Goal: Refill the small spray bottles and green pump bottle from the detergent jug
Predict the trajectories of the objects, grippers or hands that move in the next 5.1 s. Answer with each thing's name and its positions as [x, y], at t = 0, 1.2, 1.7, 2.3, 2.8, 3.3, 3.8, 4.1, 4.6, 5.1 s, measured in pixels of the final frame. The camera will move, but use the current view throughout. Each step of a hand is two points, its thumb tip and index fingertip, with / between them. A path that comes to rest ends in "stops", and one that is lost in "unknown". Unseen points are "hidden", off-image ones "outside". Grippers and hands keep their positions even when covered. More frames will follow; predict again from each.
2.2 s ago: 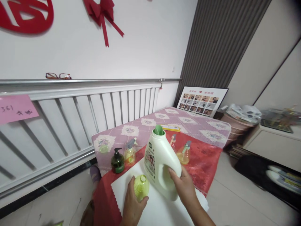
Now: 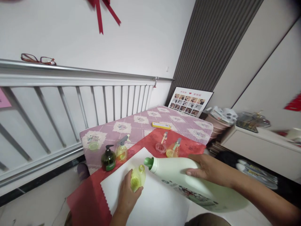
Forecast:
pale green detergent jug: [194, 183] [194, 183] [194, 182] [194, 180] [194, 178] [192, 176] stops
right hand: [183, 170]/[188, 169] [179, 170]/[187, 169] [179, 170]/[186, 168] [178, 168]/[185, 166] [178, 167]/[183, 165] stops

